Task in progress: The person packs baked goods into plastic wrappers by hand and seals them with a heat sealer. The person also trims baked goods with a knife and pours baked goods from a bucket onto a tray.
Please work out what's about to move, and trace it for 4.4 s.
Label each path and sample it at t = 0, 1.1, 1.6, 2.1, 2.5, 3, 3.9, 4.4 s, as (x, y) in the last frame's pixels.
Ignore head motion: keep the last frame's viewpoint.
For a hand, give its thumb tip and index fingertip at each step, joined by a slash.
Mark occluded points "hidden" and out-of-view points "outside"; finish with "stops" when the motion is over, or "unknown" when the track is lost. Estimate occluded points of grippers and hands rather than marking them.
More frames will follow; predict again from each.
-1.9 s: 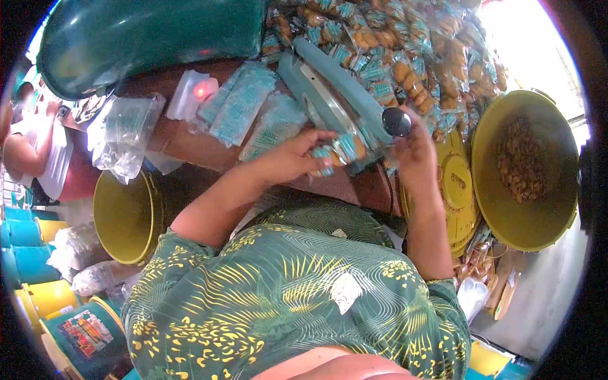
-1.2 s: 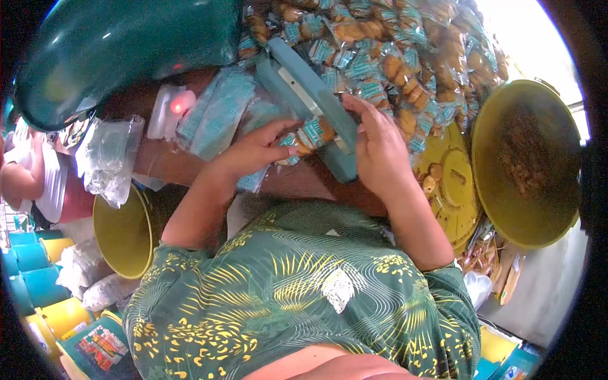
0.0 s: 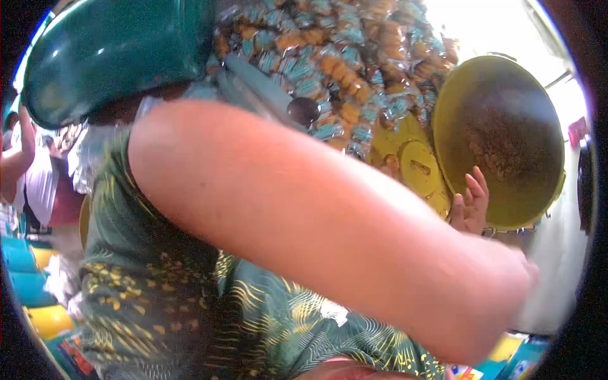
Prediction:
yellow plastic bucket: (498, 142) (494, 140) (498, 142) (494, 142) (493, 139) (488, 137) (495, 160) (480, 176)
heap of loose round biscuits: (498, 144) (505, 141) (504, 135) (500, 136) (492, 132) (471, 140) (436, 171) (441, 178)
left hand: (478, 329)/(514, 299) (355, 215)/(357, 210) (359, 214)/(361, 211) (359, 216)/(359, 211) (357, 215)/(359, 210) (356, 211)/(357, 212) (358, 217)/(360, 212) (360, 215)/(360, 208)
right hand: (458, 195)/(467, 176) (560, 118)/(563, 129) (554, 121)/(561, 132) (552, 126)/(559, 138) (546, 117)/(554, 126) (538, 112)/(547, 117) (547, 124)/(555, 127) (548, 178)/(559, 175)

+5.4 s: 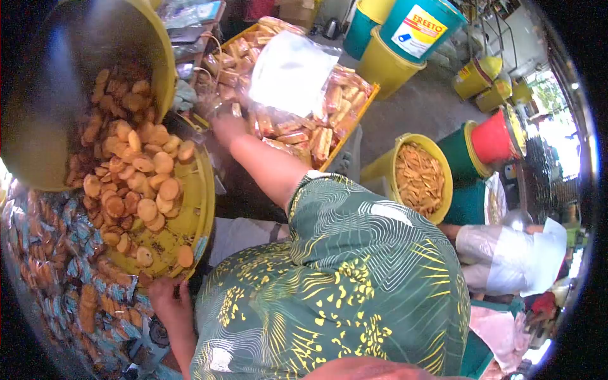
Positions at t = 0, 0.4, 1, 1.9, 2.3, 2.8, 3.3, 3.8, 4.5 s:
empty teal-printed plastic wrapper: hidden hidden hidden (166, 379) outside outside outside (189, 341) (190, 343)
cluster of stuck-together biscuits: hidden hidden (119, 183) (119, 183) (119, 183) (134, 160) (114, 164) (55, 149) (44, 76)
round biscuit: hidden (227, 121) (154, 204) hidden hidden hidden hidden hidden hidden
round biscuit: (185, 256) (185, 256) (185, 256) (193, 259) (163, 233) (161, 227) stops
left hand: (183, 286)/(177, 282) (182, 283)/(176, 280) (228, 354)/(224, 348) (178, 371)/(176, 376) (176, 368)/(172, 373) outside outside (185, 335)/(185, 332) (189, 338)/(187, 334)
right hand: (220, 128)/(219, 126) (231, 121)/(229, 107) (155, 204)/(148, 192) (189, 264)/(181, 258) (160, 234)/(149, 230) (159, 156)/(159, 141) (137, 151)/(134, 134) (105, 155)/(101, 121) (109, 88)/(102, 72)

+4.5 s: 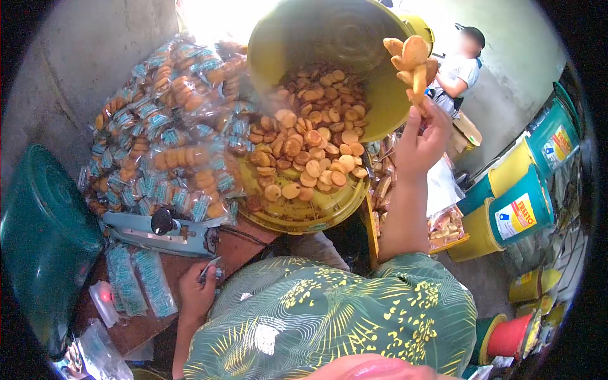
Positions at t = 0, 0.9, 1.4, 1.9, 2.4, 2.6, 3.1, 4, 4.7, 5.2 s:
cluster of stuck-together biscuits: (413, 66) (462, 53) (509, 65) (547, 136) (537, 157) (534, 163) (533, 172) (522, 165) (532, 140) (536, 126)
right hand: (414, 107)/(423, 101) (494, 70)/(489, 51) (517, 95)/(524, 90) (534, 131)/(544, 134) (527, 151)/(540, 163) (520, 159)/(536, 174) (517, 165)/(532, 177) (510, 164)/(520, 161) (515, 143)/(524, 133) (522, 127)/(530, 120)

